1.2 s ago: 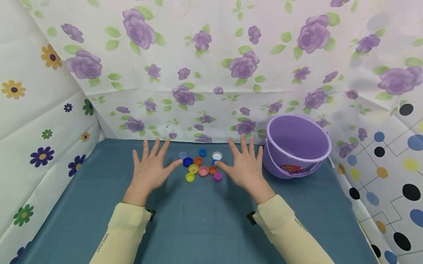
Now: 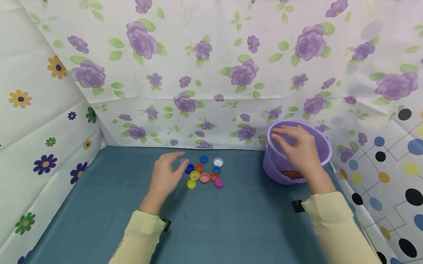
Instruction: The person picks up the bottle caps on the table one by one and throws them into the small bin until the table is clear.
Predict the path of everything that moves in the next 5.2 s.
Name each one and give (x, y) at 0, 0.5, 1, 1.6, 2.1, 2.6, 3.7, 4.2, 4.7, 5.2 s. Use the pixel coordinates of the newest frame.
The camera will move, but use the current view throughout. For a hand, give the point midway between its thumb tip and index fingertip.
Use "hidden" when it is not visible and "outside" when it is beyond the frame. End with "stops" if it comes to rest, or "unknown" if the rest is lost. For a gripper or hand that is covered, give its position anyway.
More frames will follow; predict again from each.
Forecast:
translucent pale blue bottle cap: (184, 161) (184, 161) (184, 161) (184, 161) (184, 161) (184, 161) (184, 161) (184, 161) (179, 161) (181, 150)
right hand: (269, 134) (314, 129) (324, 138) (323, 143) (323, 145) stops

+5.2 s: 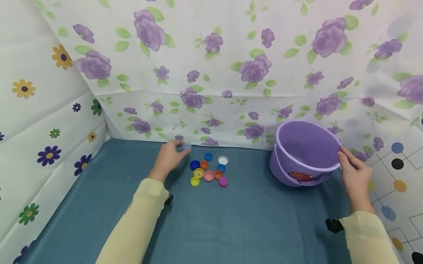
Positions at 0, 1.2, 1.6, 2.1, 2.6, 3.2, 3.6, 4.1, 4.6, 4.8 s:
translucent pale blue bottle cap: (186, 147) (259, 121) (288, 127) (301, 139) hidden hidden hidden hidden hidden hidden
left hand: (186, 146) (257, 122) (284, 127) (297, 141) (296, 142) (264, 125) (222, 121) (194, 136) (189, 152) (190, 156)

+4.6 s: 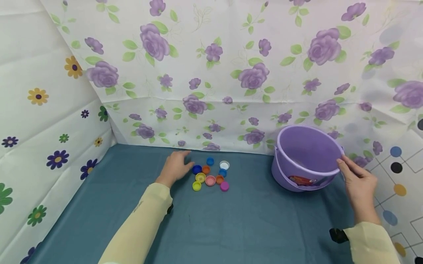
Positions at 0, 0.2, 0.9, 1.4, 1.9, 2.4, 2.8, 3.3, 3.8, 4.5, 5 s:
dark blue bottle cap: (197, 169) (197, 169) (197, 169) (195, 170) (196, 169) (196, 168) (195, 168) (198, 159) (207, 151) (223, 144) (240, 137)
left hand: (191, 157) (192, 160) (195, 167) (193, 168) (194, 167) (195, 167) (194, 167) (197, 159) (205, 151) (221, 144) (237, 138)

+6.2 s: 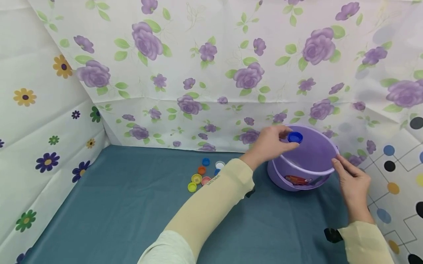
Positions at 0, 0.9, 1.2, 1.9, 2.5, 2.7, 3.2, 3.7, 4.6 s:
left hand: (291, 139) (296, 152) (294, 149) (256, 130) (218, 131) (209, 136) (195, 160) (189, 177) (192, 182)

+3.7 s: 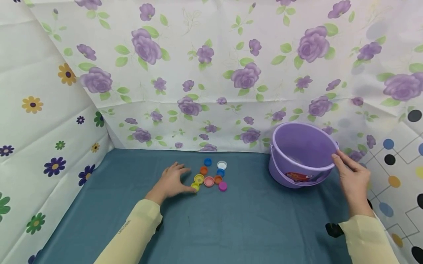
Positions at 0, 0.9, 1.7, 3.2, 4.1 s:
lime yellow bottle cap: (195, 187) (193, 185) (188, 180) (197, 161) (217, 150)
left hand: (192, 178) (194, 182) (189, 179) (198, 161) (217, 150)

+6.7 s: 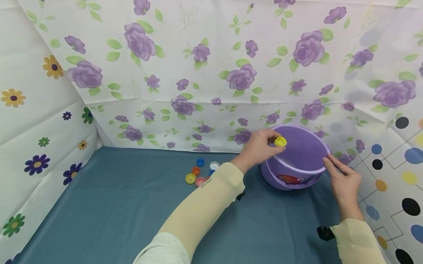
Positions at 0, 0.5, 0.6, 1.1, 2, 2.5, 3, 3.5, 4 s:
lime yellow bottle cap: (280, 142) (285, 152) hidden hidden hidden hidden hidden hidden hidden
left hand: (280, 144) (286, 148) (286, 148) (272, 142) (209, 139) (188, 156) (187, 168) (188, 173) (189, 175)

